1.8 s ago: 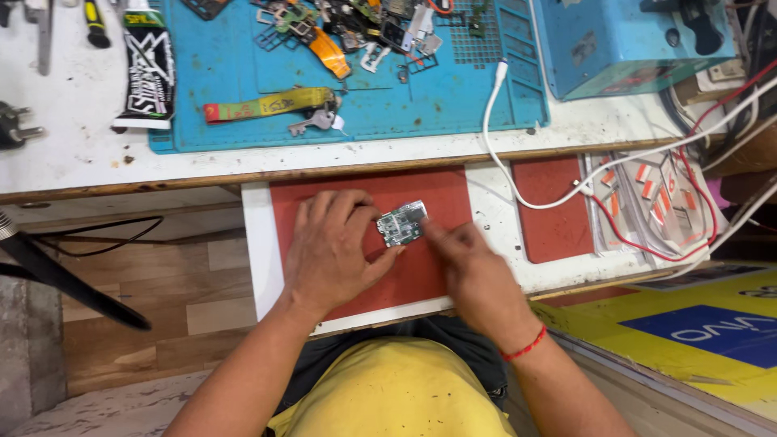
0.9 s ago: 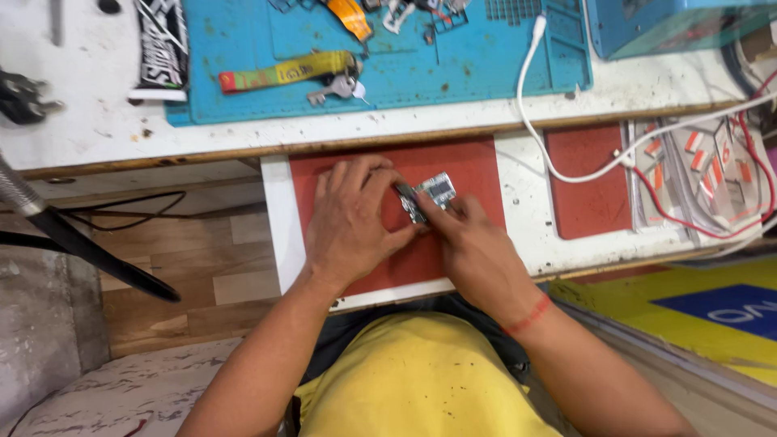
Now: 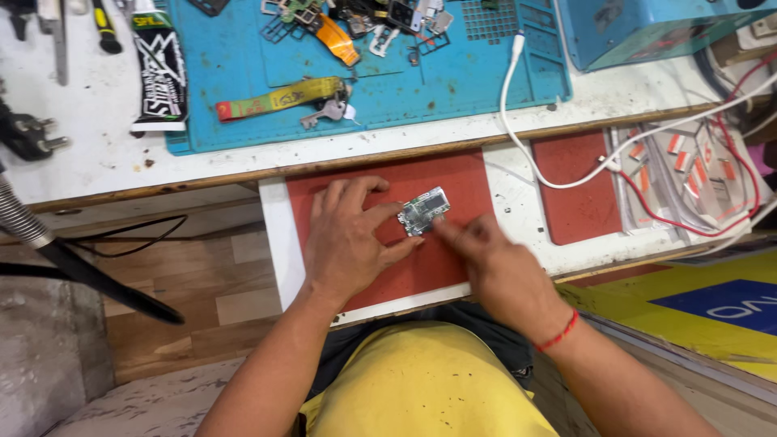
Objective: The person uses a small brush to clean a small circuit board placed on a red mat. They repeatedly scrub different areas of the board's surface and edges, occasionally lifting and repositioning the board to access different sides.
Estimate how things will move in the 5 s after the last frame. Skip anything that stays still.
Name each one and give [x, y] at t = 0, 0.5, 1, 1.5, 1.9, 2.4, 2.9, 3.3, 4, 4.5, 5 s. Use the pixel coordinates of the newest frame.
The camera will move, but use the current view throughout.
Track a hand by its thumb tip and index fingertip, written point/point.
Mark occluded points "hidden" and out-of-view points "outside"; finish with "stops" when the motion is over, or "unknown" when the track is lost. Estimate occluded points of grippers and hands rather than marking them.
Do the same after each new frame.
purple toothbrush: [427, 223] [446, 200] [436, 205] [419, 222] [431, 209] [434, 206] [440, 201] [438, 201] [432, 201] [436, 207] [428, 221]
left hand: [416, 245]/[398, 209] [408, 238]/[395, 206] [410, 244]/[394, 208] [410, 242]/[396, 197] [405, 240]/[391, 196] [407, 239]/[390, 204] [409, 239]/[390, 207] [407, 241]/[388, 208] [409, 246]/[388, 217] [406, 245]/[385, 219] [409, 245]/[391, 216]
right hand: [472, 261]/[435, 223] [477, 247]/[450, 209] [474, 248]/[443, 211] [468, 257]/[431, 214] [467, 254]/[431, 214] [468, 257]/[441, 211] [468, 248]/[446, 207] [472, 248]/[443, 207] [463, 252]/[437, 211] stops

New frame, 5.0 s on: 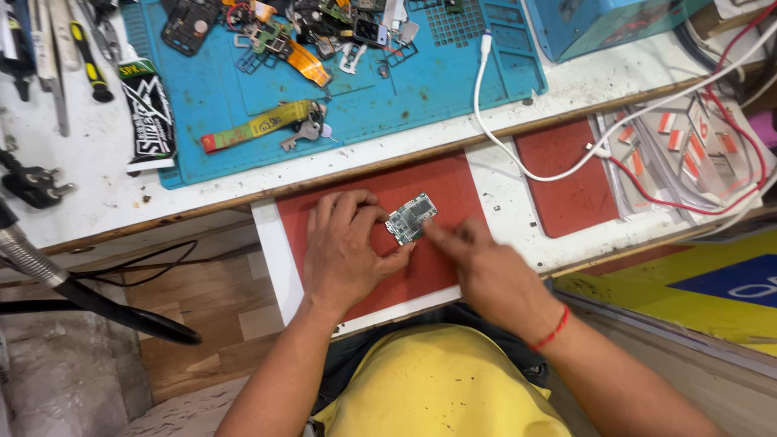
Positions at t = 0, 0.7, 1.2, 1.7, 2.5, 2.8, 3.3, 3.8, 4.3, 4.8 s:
purple toothbrush: [421, 223] [429, 214] [417, 230] [422, 229] [428, 202] [427, 199] [424, 200] [413, 214] [423, 211] [420, 217]
right hand: [463, 252]/[433, 216] [467, 251]/[436, 210] [459, 259]/[427, 224] [464, 253]/[432, 220] [463, 244]/[431, 208] [464, 239]/[435, 201] [456, 234]/[432, 196] [458, 238]/[426, 203] [466, 247]/[434, 209] [470, 248]/[435, 207]

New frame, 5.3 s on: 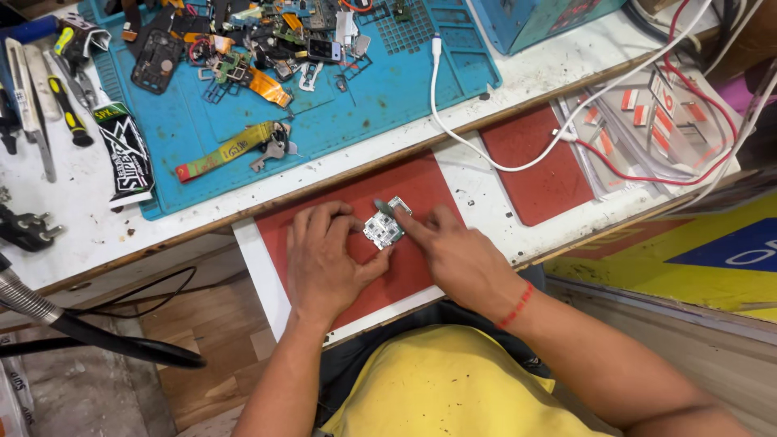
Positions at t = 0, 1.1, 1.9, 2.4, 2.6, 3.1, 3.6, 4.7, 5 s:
purple toothbrush: [390, 212] [386, 242] [387, 244] [400, 226] [406, 215] [409, 219] [393, 217] [413, 211] [405, 217]
right hand: [436, 246]/[403, 206] [427, 258]/[390, 229] [441, 269]/[398, 235] [438, 251]/[405, 221] [444, 254]/[410, 223] [453, 257]/[416, 220] [437, 251]/[400, 221] [449, 247]/[414, 216] [442, 255]/[410, 223]

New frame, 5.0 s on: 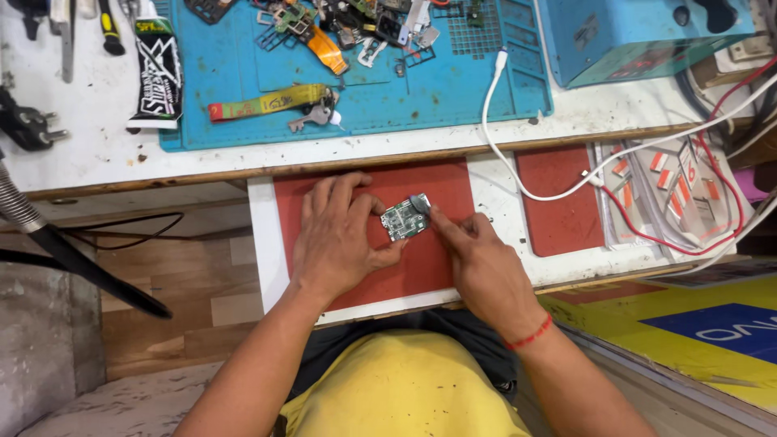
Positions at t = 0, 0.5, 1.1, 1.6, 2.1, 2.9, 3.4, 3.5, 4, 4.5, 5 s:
small green circuit board: [404, 218] [408, 216] [419, 205] [419, 203] [423, 208] [402, 219] [402, 219] [402, 219] [402, 219] [405, 214] [406, 211]
purple toothbrush: [427, 210] [436, 209] [471, 211] [473, 203] [476, 205] [430, 210] [450, 193] [515, 240] [434, 194] [421, 220] [414, 230]
left hand: [397, 245]/[374, 212] [401, 245]/[375, 212] [404, 235]/[385, 202] [411, 237]/[382, 201] [410, 236]/[391, 201] [521, 407]/[526, 356] outside/[457, 342] outside/[452, 342] outside/[581, 392] [407, 237]/[386, 212] [398, 240]/[383, 208]
right hand: [456, 255]/[431, 217] [459, 248]/[440, 209] [477, 225]/[470, 193] [477, 223]/[466, 191] [481, 226]/[470, 197] [438, 242]/[431, 207] [455, 222]/[445, 218] [517, 257]/[503, 246] [441, 215]/[432, 192] [456, 249]/[431, 213] [456, 273]/[424, 229]

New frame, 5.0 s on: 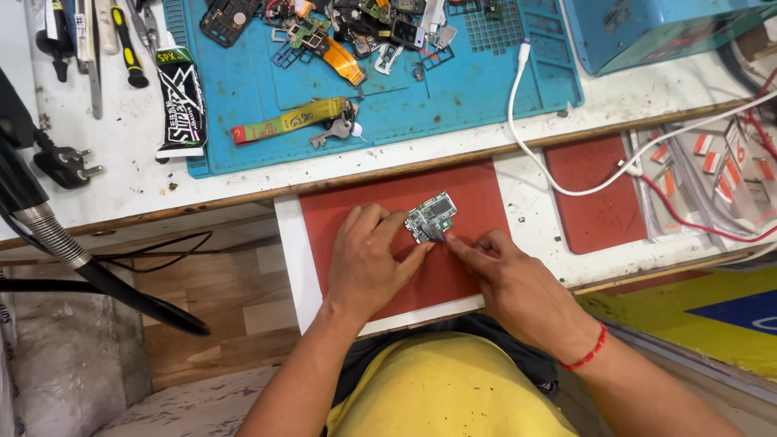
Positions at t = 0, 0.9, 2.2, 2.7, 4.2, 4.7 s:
purple toothbrush: [441, 237] [458, 211] [479, 230] [487, 205] [442, 206] [442, 206]
left hand: [425, 248]/[408, 217] [427, 246]/[410, 200] [426, 245]/[404, 216] [435, 240]/[411, 211] [424, 252]/[398, 223] [423, 249]/[399, 217]
right hand: [487, 277]/[450, 235] [483, 251]/[460, 217] [482, 251]/[483, 214] [496, 237]/[487, 201] [475, 236]/[446, 205] [476, 245]/[447, 210]

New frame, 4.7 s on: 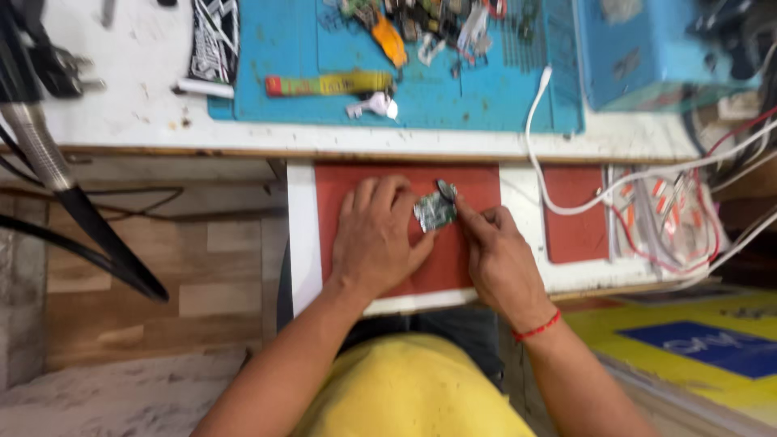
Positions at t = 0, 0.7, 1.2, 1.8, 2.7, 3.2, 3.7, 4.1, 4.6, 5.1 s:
small green circuit board: [435, 211] [445, 205] stops
purple toothbrush: [453, 199] [467, 204] [446, 211] [465, 204] [449, 224] [437, 216] [445, 217] [460, 205] [454, 206] [450, 216]
left hand: [429, 236]/[414, 201] [436, 232]/[421, 200] [434, 230]/[419, 197] [435, 227]/[428, 187] [434, 233]/[426, 194] [431, 232]/[430, 193] [436, 228]/[431, 192] [436, 230]/[432, 193] [435, 227]/[429, 194] [434, 230]/[426, 196]
right hand: [477, 242]/[458, 204] [483, 245]/[468, 207] [474, 239]/[458, 204] [492, 259]/[472, 213] [484, 264]/[453, 218] [474, 262]/[447, 213] [480, 260]/[458, 215] [490, 255]/[468, 211] [479, 252]/[459, 211] [484, 253]/[463, 211]

